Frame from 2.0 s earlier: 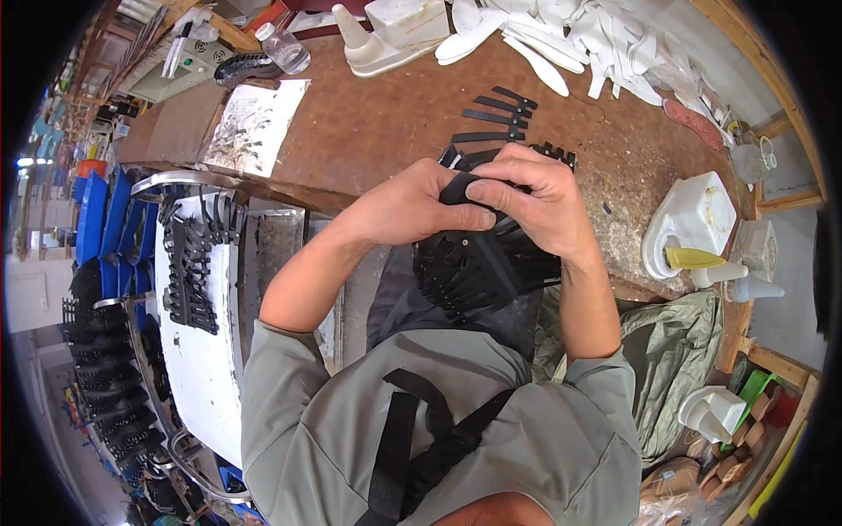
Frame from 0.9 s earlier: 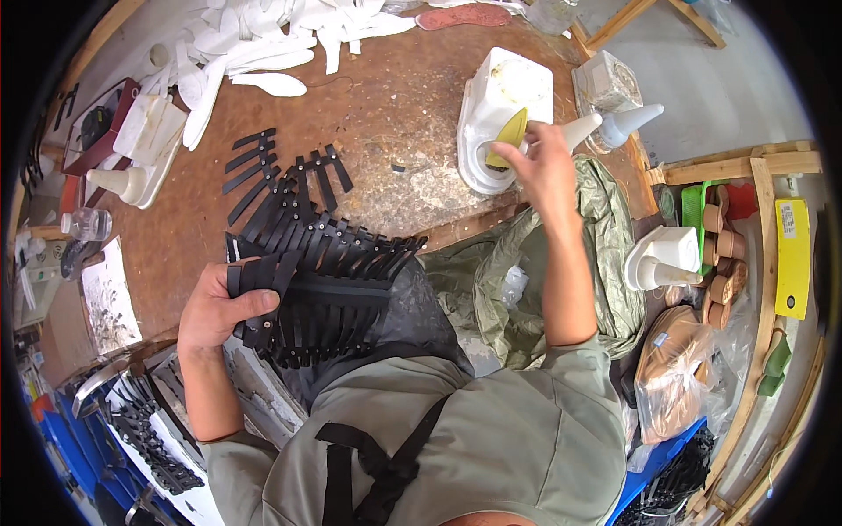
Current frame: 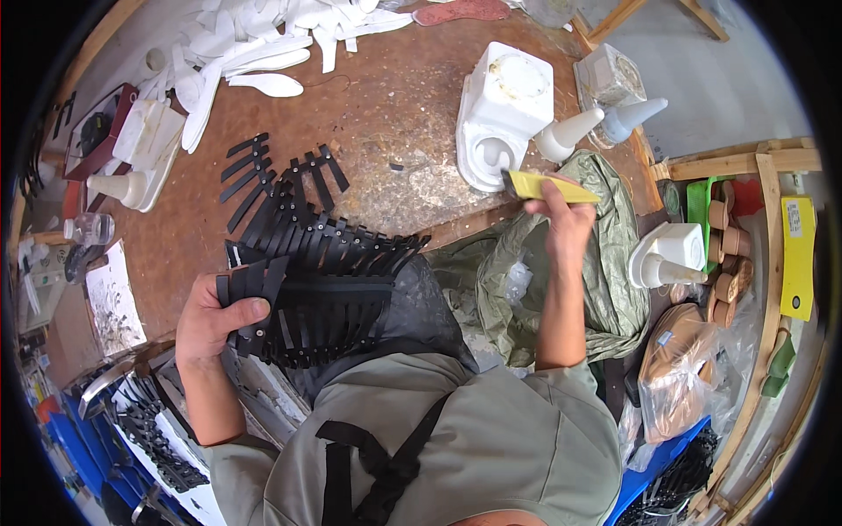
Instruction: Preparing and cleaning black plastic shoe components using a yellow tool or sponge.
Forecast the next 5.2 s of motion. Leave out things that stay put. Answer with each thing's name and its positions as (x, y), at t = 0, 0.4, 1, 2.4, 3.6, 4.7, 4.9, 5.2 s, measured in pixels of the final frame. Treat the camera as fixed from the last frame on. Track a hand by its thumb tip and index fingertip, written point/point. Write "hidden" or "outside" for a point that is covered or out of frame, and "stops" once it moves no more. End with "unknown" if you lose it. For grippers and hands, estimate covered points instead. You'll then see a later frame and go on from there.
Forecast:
black strappy shoe upper: (316, 287) (311, 298) (284, 319) (289, 308) (289, 299) (250, 343) (233, 349) (247, 343)
yellow brush: (550, 188) (554, 193) (297, 289) (316, 237) (457, 135) (513, 144) stops
left hand: (266, 306)/(268, 282) (288, 299)/(292, 275) (303, 301)/(309, 282) (278, 311)/(286, 278) (230, 348)/(230, 312) (183, 375)/(190, 360) (182, 368)/(188, 354) (181, 344)/(176, 329)
right hand: (547, 181)/(544, 175) (555, 184)/(553, 177) (382, 239)/(371, 204) (365, 225)/(346, 199) (446, 132)/(452, 115) (189, 335)/(182, 316) (187, 338)/(187, 331) (191, 336)/(188, 332)

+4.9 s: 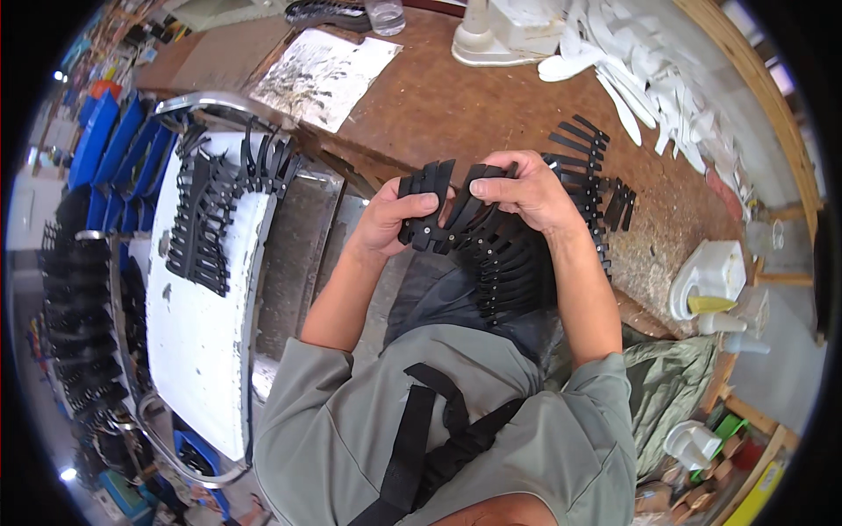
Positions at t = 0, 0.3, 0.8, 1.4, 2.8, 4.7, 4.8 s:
black strappy shoe upper: (516, 243) (497, 246) (500, 253) (523, 239) (571, 243) (585, 262) (582, 259)
yellow brush: (710, 304) (710, 304) (710, 304) (710, 304) (710, 304) (688, 338) (704, 339)
left hand: (429, 197)/(445, 195) (407, 175)/(403, 160) (468, 214)/(471, 206) (492, 197)/(493, 206) (542, 199)/(541, 192) (555, 217)/(552, 212) (551, 214)/(548, 209)
right hand: (478, 188)/(472, 182) (458, 187)/(456, 180) (463, 184)/(464, 179) (498, 174)/(497, 162) (708, 300)/(723, 308) (689, 337)/(695, 328) (702, 335)/(701, 329)

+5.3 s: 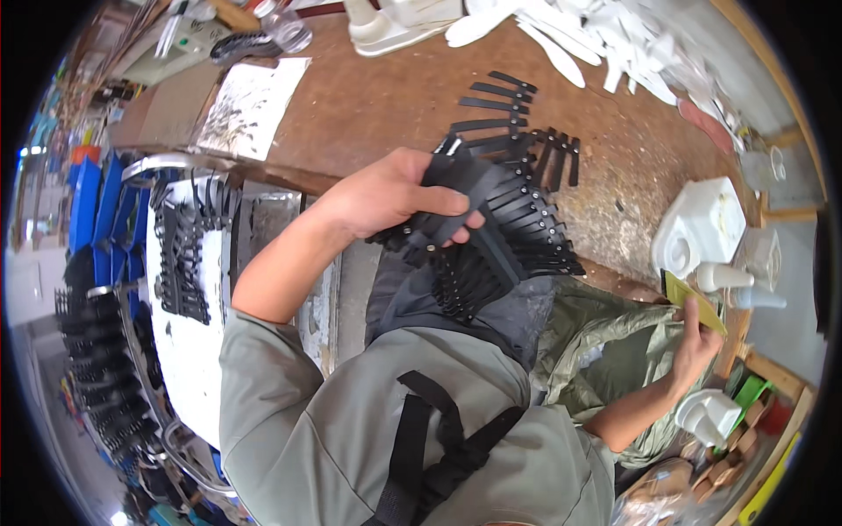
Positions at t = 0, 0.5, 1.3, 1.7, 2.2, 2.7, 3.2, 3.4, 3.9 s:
black strappy shoe upper: (484, 239) (458, 227) (464, 195) (477, 196) (475, 215) (401, 171) (414, 156) (406, 154) (425, 176)
yellow brush: (692, 302) (537, 174) (556, 149) (601, 137) (705, 232) (697, 255) (704, 263) stops
left hand: (463, 200)/(474, 196) (475, 201)/(490, 200) (462, 198)/(477, 196) (460, 200)/(470, 202) (378, 204)/(395, 191) (329, 60)/(324, 53) (516, 175)/(509, 122) (502, 146)/(506, 124) (479, 87)/(470, 81)
right hand: (695, 300)/(694, 291) (532, 176)/(535, 151) (557, 152)/(554, 130) (589, 151)/(590, 130) (702, 228)/(704, 220) (695, 254)/(700, 262) (539, 175)/(558, 144) (549, 177)/(554, 144) (530, 111)/(534, 118)

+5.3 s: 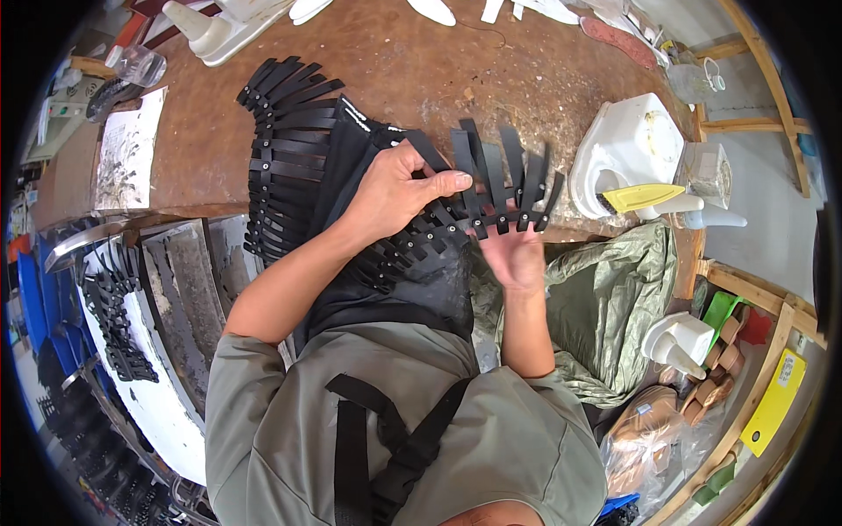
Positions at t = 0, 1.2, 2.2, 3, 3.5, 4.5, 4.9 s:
black strappy shoe upper: (349, 184) (352, 188) (368, 188) (377, 200) (377, 196) (399, 194) (400, 192)
left hand: (456, 182)/(451, 182) (461, 194)/(467, 163) (491, 197)/(500, 161) (518, 220)/(521, 213) (521, 244)/(517, 242) (524, 253)/(522, 260) (514, 269)/(512, 265)
right hand: (525, 236)/(509, 182) (513, 184)/(509, 170) (517, 222)/(527, 213) (518, 245)/(533, 246) (524, 211)/(521, 207) (527, 230)/(521, 216) (523, 221)/(521, 214)

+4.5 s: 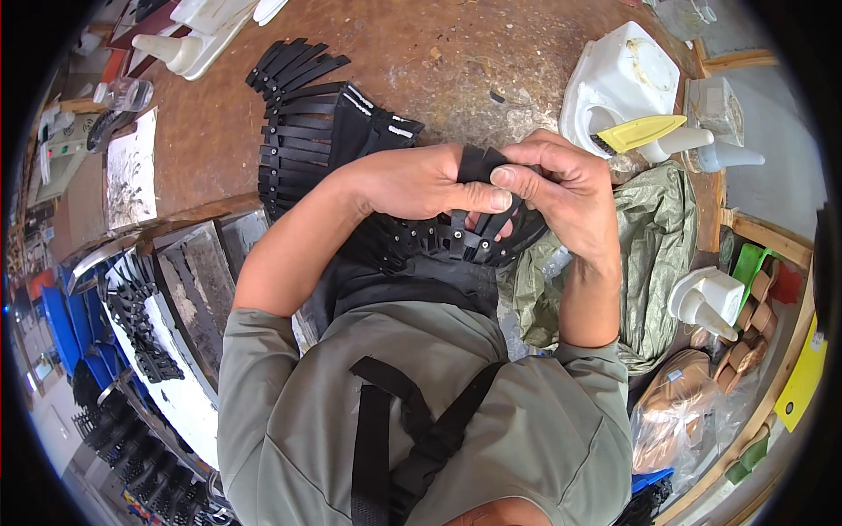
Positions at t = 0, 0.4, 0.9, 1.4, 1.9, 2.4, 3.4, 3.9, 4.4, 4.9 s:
black strappy shoe upper: (362, 158) (367, 156) (372, 169) (373, 168) (371, 171) (381, 161) (379, 145) (370, 151) (370, 145) (373, 137)
yellow brush: (638, 133) (638, 133) (638, 133) (638, 133) (638, 133) (638, 133) (650, 172) (604, 190) (585, 148) (616, 151)
left hand: (505, 202)/(508, 211) (501, 222)/(503, 219) (496, 200)/(475, 219) (506, 213)/(500, 219) (508, 216)/(504, 226) (503, 200)/(503, 199) (501, 195)/(508, 189) (511, 196)/(520, 190) (511, 196)/(516, 194) (504, 188)/(508, 193)
right hand: (502, 174)/(495, 160) (499, 166)/(497, 160) (489, 176)/(488, 161) (522, 185)/(516, 161) (513, 184)/(513, 178) (508, 223)/(503, 210) (635, 171)/(632, 162) (587, 190)/(595, 171) (568, 152)/(574, 136) (603, 154)/(604, 138)

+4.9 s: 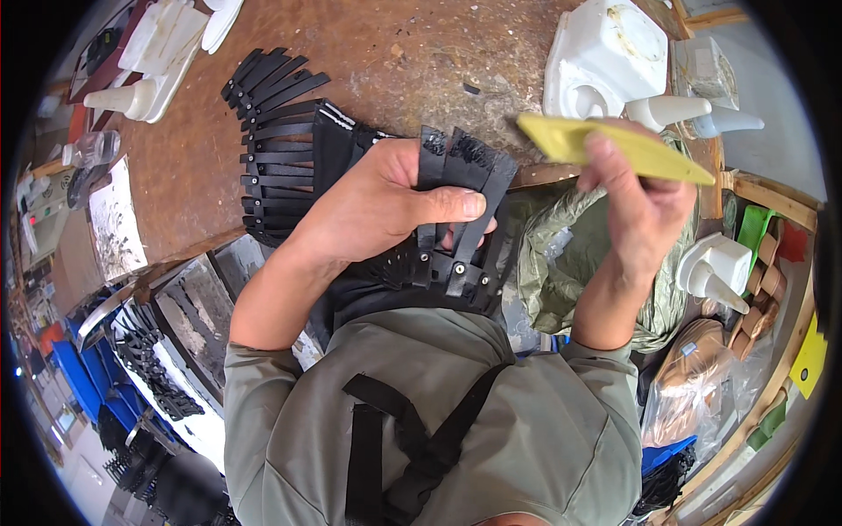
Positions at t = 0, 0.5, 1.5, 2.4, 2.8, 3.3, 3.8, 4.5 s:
black strappy shoe upper: (335, 168) (338, 168) (343, 177) (341, 195) (334, 194) (339, 192) (340, 185) (345, 184)
yellow brush: (613, 149) (609, 126) (627, 108) stops
left hand: (490, 205)/(495, 207) (490, 209)/(492, 210) (463, 177)/(475, 175) (499, 193)/(488, 192) (499, 197)/(498, 183) (506, 199)/(522, 190) (511, 236)/(516, 238) (520, 238)/(524, 234)
right hand: (598, 151)/(598, 131) (593, 130)/(585, 117) (597, 188)/(578, 167) (515, 251)/(515, 192) (507, 232)/(510, 215) (493, 242)/(498, 234) (513, 195)/(513, 184) (512, 197)/(514, 178)

